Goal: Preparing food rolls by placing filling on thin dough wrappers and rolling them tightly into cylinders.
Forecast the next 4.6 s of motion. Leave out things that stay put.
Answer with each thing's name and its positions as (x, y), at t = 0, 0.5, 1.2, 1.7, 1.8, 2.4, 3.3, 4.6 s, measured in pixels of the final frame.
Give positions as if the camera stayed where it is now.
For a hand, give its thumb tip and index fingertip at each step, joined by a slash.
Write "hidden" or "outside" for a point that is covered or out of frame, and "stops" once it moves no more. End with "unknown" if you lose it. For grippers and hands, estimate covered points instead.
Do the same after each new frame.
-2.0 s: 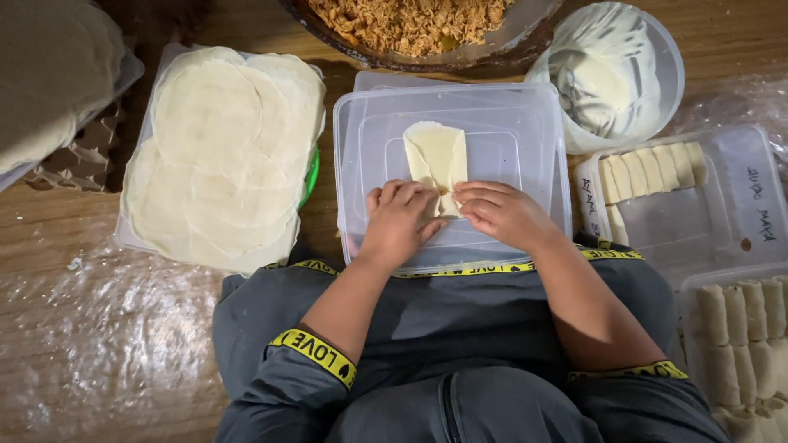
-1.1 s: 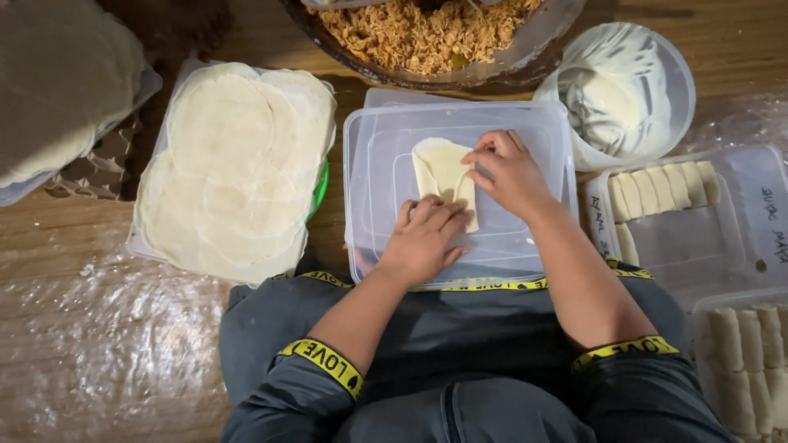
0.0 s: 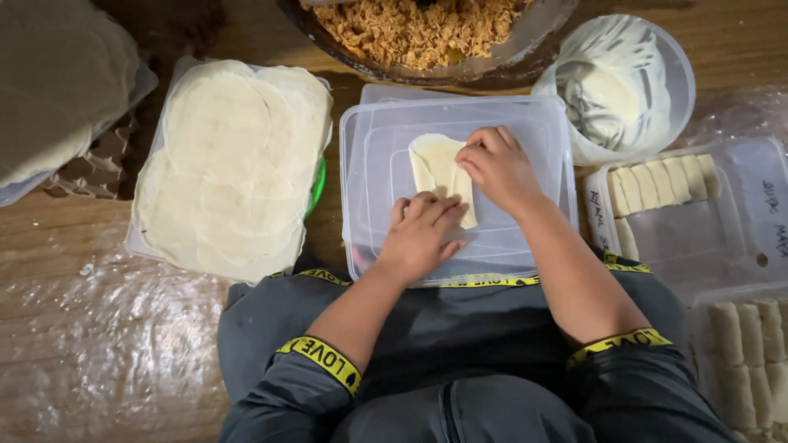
thin pale dough wrapper: (443, 181) (445, 180) (448, 169) (450, 156) (452, 155) (465, 153) (641, 303) hidden
left hand: (462, 244)/(460, 209) (440, 231)/(440, 206) (435, 194)/(430, 183) (427, 183)/(427, 161) (426, 176)/(427, 153) (451, 184)/(457, 148) (513, 261)/(555, 227) (306, 216)/(302, 203)
right hand: (462, 164)/(463, 159) (455, 230)/(458, 209) (473, 188)/(470, 177) (472, 176)/(464, 158) (473, 170)/(470, 153) (472, 154)/(473, 123) (536, 285)/(556, 231) (634, 195)/(640, 181)

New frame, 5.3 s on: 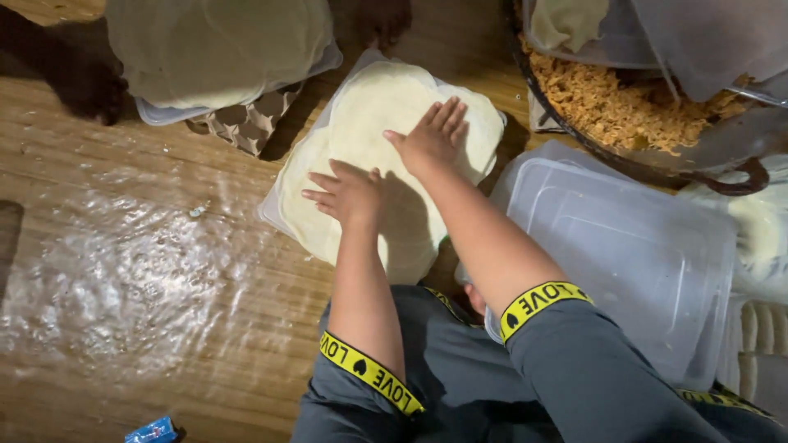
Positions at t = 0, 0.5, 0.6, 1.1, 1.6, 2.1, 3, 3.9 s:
thin pale dough wrapper: (392, 116) (381, 121) (379, 122) (358, 132) (348, 203) (576, 362) (628, 275) (619, 279)
left hand: (372, 172)/(330, 164) (371, 175)/(329, 167) (371, 175)/(330, 167) (352, 171)/(316, 162) (323, 206)/(335, 193) (551, 350)/(547, 358) (599, 319)/(577, 307) (599, 235)/(608, 220)
right hand: (389, 132)/(436, 107) (417, 109)/(422, 106) (408, 110)/(416, 104) (368, 141)/(368, 131) (371, 215)/(370, 214) (645, 362)/(642, 367) (652, 357)/(654, 338) (646, 109)/(659, 87)

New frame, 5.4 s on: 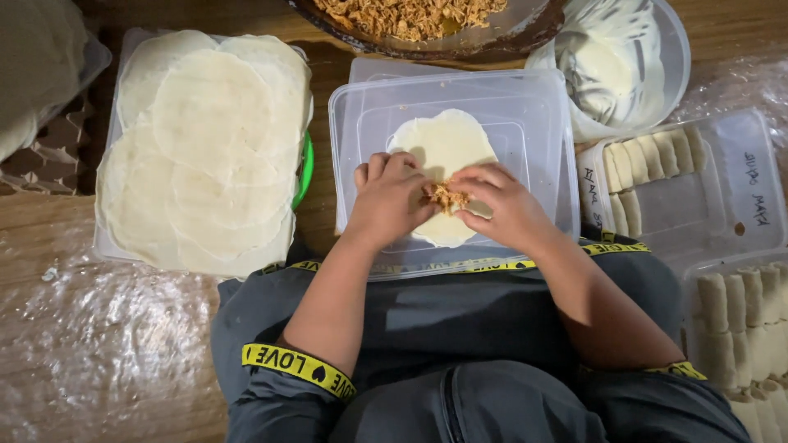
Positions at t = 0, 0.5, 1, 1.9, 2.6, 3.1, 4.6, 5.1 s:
thin pale dough wrapper: (443, 175) (443, 175) (439, 167) (441, 155) (448, 159) (437, 156) stops
left hand: (433, 210)/(423, 194) (429, 203)/(422, 192) (420, 229)/(415, 217) (400, 217)/(390, 198) (436, 223)/(439, 197) (437, 233)/(438, 196) (448, 217)/(448, 187) (435, 223)/(435, 183)
right hand: (457, 213)/(451, 189) (464, 206)/(450, 186) (461, 228)/(465, 219) (426, 204)/(426, 183) (494, 202)/(495, 194) (462, 202)/(457, 198) (466, 154)/(477, 150) (465, 147)/(466, 141)

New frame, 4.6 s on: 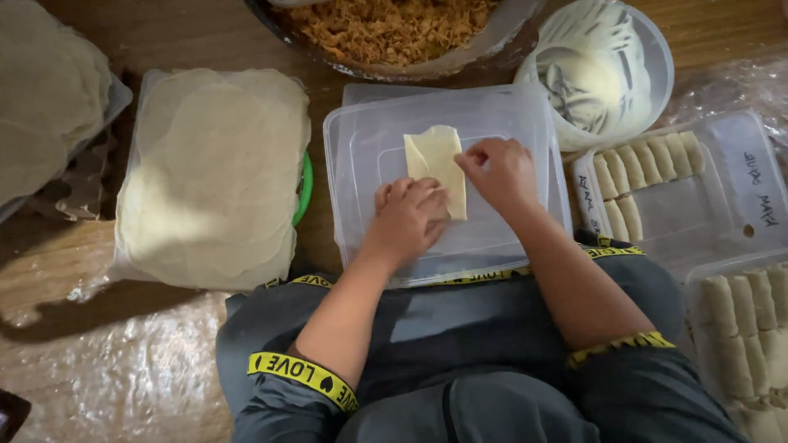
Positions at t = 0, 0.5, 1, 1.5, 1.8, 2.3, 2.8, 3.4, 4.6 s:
thin pale dough wrapper: (436, 172) (436, 172) (434, 170) (439, 169) (442, 153) (453, 131) (476, 163) (512, 233) hidden
left hand: (446, 228)/(443, 198) (434, 234)/(431, 195) (429, 201)/(422, 185) (421, 183)/(416, 169) (422, 185)/(425, 157) (431, 139)/(432, 124) (426, 133)/(485, 135) (433, 207)/(518, 211) (318, 176)/(321, 164)
right hand: (460, 165)/(472, 161) (458, 158)/(459, 153) (452, 199)/(452, 187) (458, 177)/(453, 170) (453, 178)/(447, 158) (470, 137)/(465, 124) (478, 157)/(485, 111) (517, 271)/(524, 229) (696, 192)/(695, 191)

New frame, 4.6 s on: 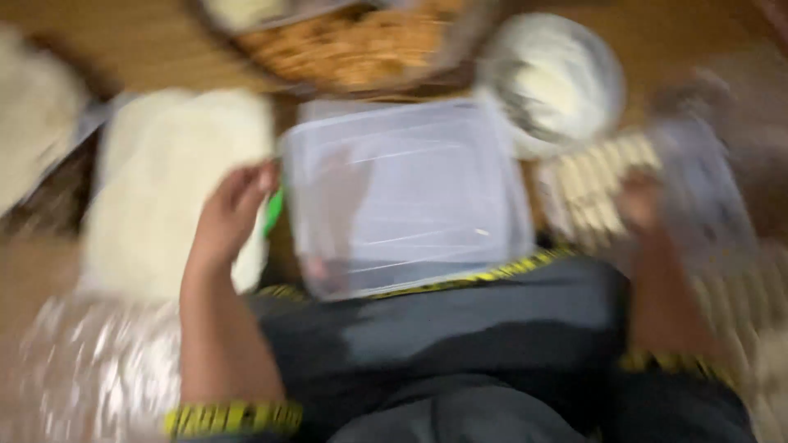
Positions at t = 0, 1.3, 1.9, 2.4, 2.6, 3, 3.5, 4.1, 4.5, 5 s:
thin pale dough wrapper: hidden (92, 184) (109, 187) (108, 182) (102, 187) (101, 199) (127, 267) (341, 175) (371, 175) (370, 177)
left hand: (257, 184)/(262, 172) (95, 216)/(64, 226) (94, 212)/(48, 214) (109, 192)/(118, 180) (98, 196)/(113, 187) (82, 207)/(99, 197) (100, 301)/(104, 280) (301, 197)/(305, 193) (367, 246)/(356, 233) (309, 158)/(309, 149)
right hand: (648, 176)/(647, 175) (156, 124)/(163, 124) (129, 151)/(125, 144) (143, 173)/(127, 158) (134, 171)/(124, 171) (143, 185)/(131, 178) (179, 246)/(147, 244) (373, 184)/(374, 181) (401, 240)/(396, 216) (405, 35)/(418, 19)

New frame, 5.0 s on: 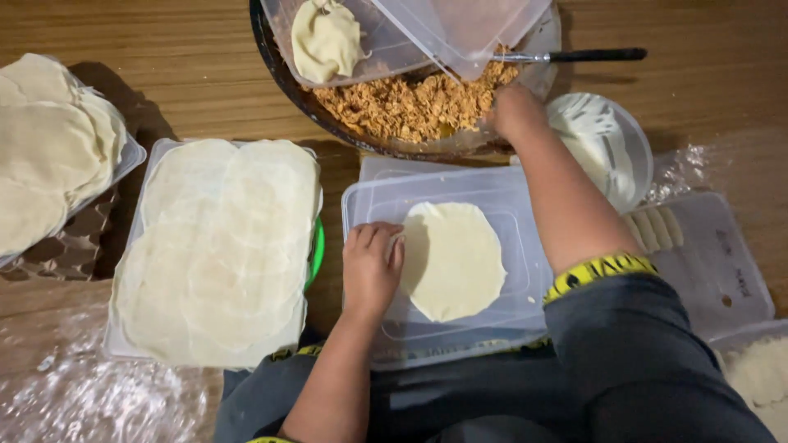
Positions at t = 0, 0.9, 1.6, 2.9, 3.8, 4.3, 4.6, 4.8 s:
portion of shredded orange filling: hidden (468, 95) (452, 271) (450, 258) (445, 277) (452, 283) (448, 274) (448, 274)
left hand: (402, 240)/(403, 232) (398, 243)/(397, 237) (430, 271)/(430, 254) (430, 270)/(427, 256) (427, 283)/(430, 269) (436, 291)/(439, 272) (433, 319)/(426, 301) (431, 300)/(425, 293)
right hand: (485, 120)/(497, 107) (466, 116)/(467, 101) (459, 281)/(456, 255) (448, 126)/(438, 117) (460, 273)/(456, 268) (474, 272)/(456, 264) (479, 304)/(478, 292) (471, 297)/(474, 291)

